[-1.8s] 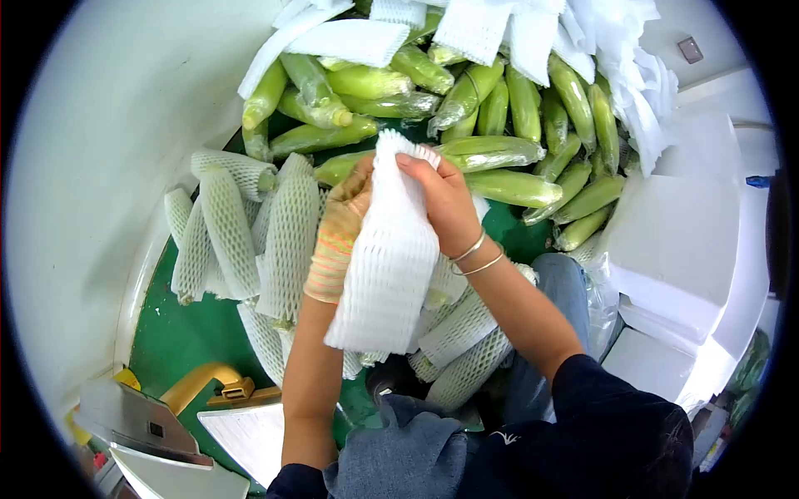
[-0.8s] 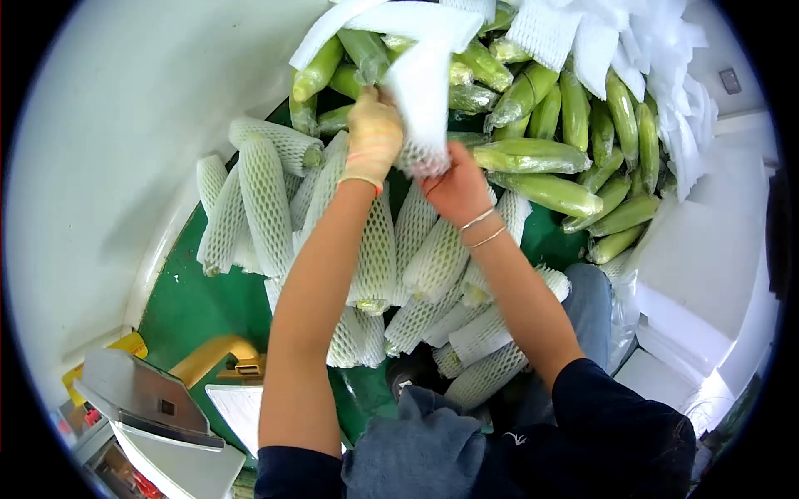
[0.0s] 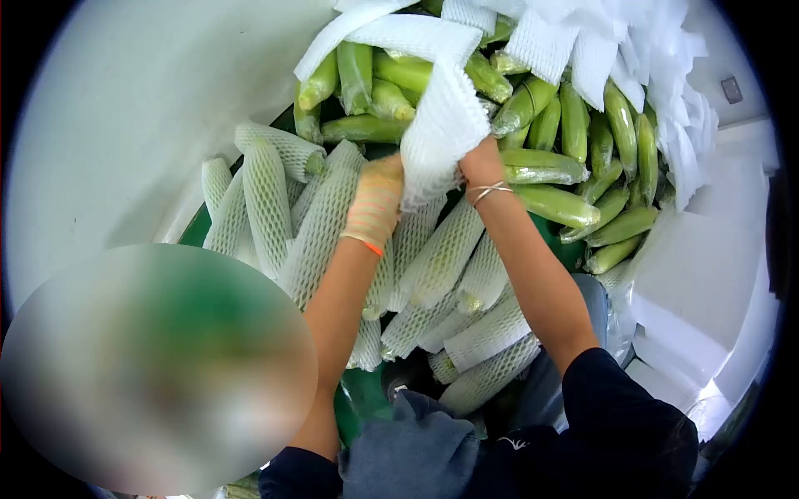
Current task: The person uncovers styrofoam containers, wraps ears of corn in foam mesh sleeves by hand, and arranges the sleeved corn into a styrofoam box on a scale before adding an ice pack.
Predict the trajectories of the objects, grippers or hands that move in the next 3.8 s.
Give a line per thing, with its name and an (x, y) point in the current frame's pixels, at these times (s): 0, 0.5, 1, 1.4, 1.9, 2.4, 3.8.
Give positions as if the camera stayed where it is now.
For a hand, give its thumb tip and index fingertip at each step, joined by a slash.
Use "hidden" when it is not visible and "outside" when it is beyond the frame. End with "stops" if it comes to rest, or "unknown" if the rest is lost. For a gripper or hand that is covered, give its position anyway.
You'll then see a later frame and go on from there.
white foam mesh sleeve: (442, 131) (426, 137) hidden hidden hidden hidden hidden
plastic-wrapped ear of corn: (412, 175) (428, 136) hidden hidden hidden hidden hidden
small white styrofoam box: (743, 274) (743, 274) (743, 274) (761, 321) hidden hidden (259, 458)
left hand: (419, 167)/(422, 168) (415, 142)/(429, 145) (413, 287)/(393, 246) (361, 316)/(351, 300) (517, 412)/(519, 391) unknown
right hand: (447, 136)/(447, 152) (445, 185)/(441, 171) (653, 393)/(663, 375) unknown

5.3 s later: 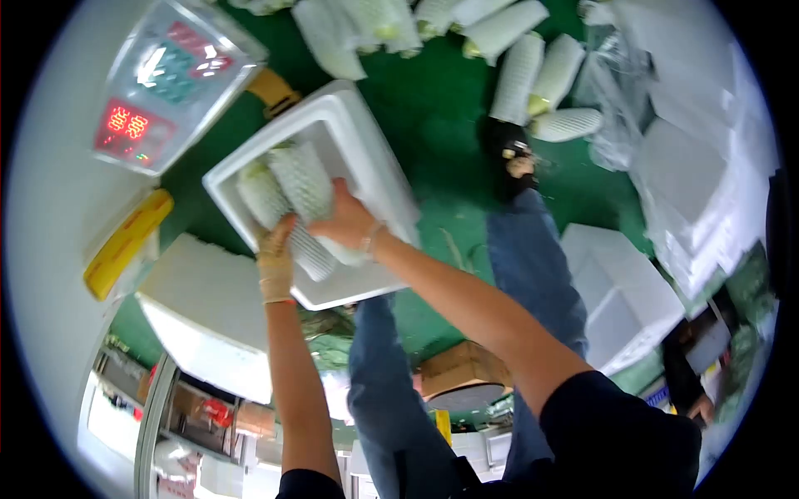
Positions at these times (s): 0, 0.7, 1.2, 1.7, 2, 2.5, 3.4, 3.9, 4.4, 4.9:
bunch of mesh-sleeved corn: (293, 200) (306, 181) (306, 181) (306, 181) (306, 181) hidden hidden hidden hidden hidden
mesh-sleeved ear of corn: (506, 30) (512, 23) (499, 12) outside (513, 75) (273, 224) (268, 219) stops
mesh-sleeved ear of corn: (517, 80) (517, 80) (527, 62) outside (541, 47) (289, 199) (305, 202) (305, 202) (305, 202) (302, 195)
mesh-sleeved ear of corn: hidden hidden hidden hidden (574, 91) (319, 188) (340, 193) stops
left hand: (288, 224)/(275, 208) (523, 34)/(509, 12) (528, 19)/outside outside (506, 84)/(507, 71) (267, 223)/(231, 202) (332, 338)/(305, 333) (328, 379)/(320, 372) (331, 350)/(322, 343) (346, 230)/(315, 222)
right hand: (312, 231)/(330, 185) (546, 62)/(573, 71) (514, 68)/(543, 71) outside (575, 109)/(565, 82) (323, 231)/(334, 172) (457, 355)/(452, 329) (371, 389)/(366, 375) (368, 307)/(370, 287) (533, 203)/(533, 197)

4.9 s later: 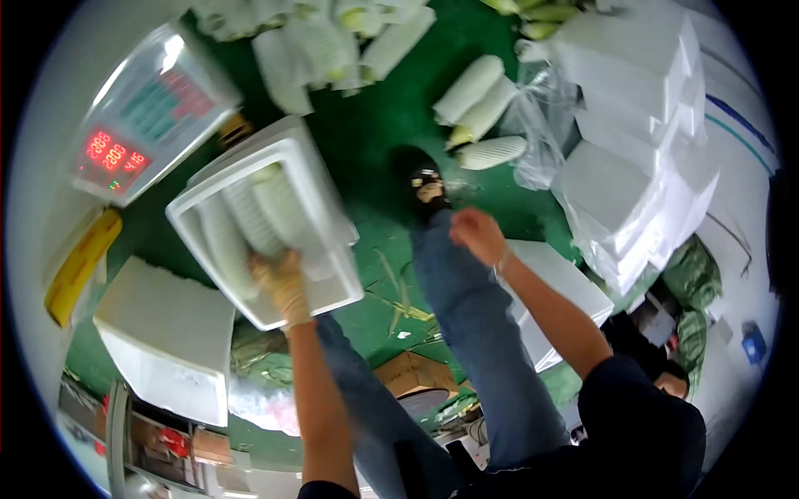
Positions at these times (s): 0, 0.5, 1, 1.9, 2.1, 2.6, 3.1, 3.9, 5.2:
mesh-sleeved ear of corn: (253, 222) (254, 243) (221, 265) hidden hidden hidden hidden hidden hidden
mesh-sleeved ear of corn: (491, 152) (490, 151) (275, 243) (265, 228) stops
ice pack: hidden hidden hidden hidden hidden (208, 389) (209, 373) (200, 377) (279, 307)
left hand: (294, 254)/(264, 247) (266, 279)/(262, 267) (250, 310)/(245, 277) (254, 390)/(241, 384) (259, 399)/(252, 392) (232, 399)/(235, 390) (267, 378)/(270, 366) (265, 380)/(269, 370) (266, 309)/(258, 295)
right hand: (457, 227)/(457, 221) (488, 156)/(485, 136) (268, 285)/(285, 225) (475, 119)/(487, 98) (290, 312)/(283, 299) (199, 378)/(191, 374) (213, 361)/(206, 356) (208, 380)/(202, 374) (289, 311)/(284, 290)

